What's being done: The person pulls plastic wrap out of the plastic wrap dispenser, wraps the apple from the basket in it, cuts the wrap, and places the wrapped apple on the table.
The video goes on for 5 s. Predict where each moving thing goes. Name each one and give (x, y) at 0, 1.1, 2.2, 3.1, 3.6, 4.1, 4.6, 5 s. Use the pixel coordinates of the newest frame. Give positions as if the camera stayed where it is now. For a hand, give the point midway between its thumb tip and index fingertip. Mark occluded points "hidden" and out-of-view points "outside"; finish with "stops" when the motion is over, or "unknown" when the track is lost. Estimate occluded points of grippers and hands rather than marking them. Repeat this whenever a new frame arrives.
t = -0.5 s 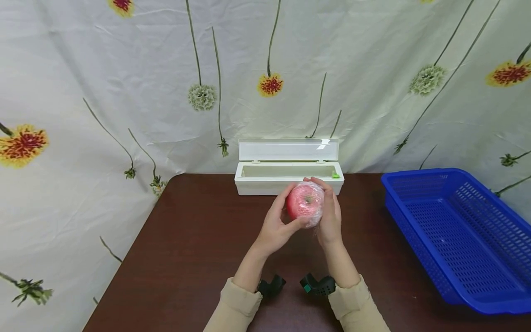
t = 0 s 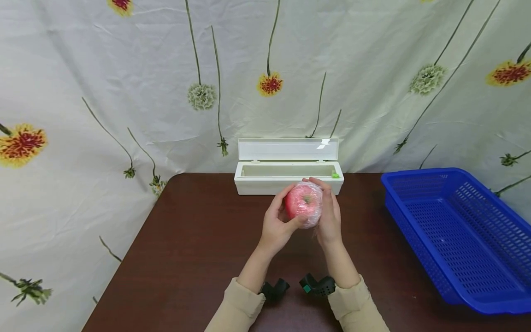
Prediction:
red apple in plastic wrap: (304, 204) (294, 207) (292, 213) (293, 217) (304, 212) (304, 210) (306, 208) (299, 205)
left hand: (290, 198) (270, 195) (266, 197) (265, 197) (294, 202) (294, 205) (291, 200) (286, 198)
right hand: (306, 183) (295, 186) (290, 192) (295, 193) (309, 189) (312, 188) (315, 190) (305, 186)

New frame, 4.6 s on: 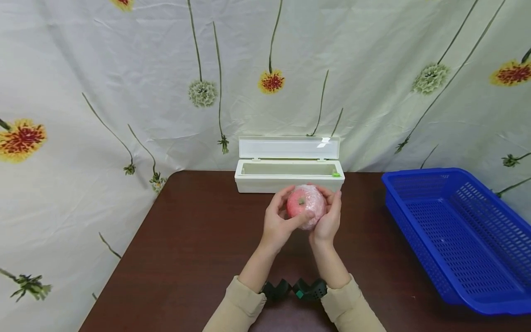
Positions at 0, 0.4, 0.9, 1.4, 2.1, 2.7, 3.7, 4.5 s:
red apple in plastic wrap: (306, 207) (299, 204) (298, 204) (300, 205) (305, 206) (301, 205) (298, 209) (297, 218)
left hand: (292, 199) (287, 196) (291, 202) (291, 203) (284, 203) (278, 201) (277, 210) (278, 218)
right hand: (316, 189) (306, 185) (294, 185) (295, 187) (298, 186) (291, 202) (290, 207) (289, 216)

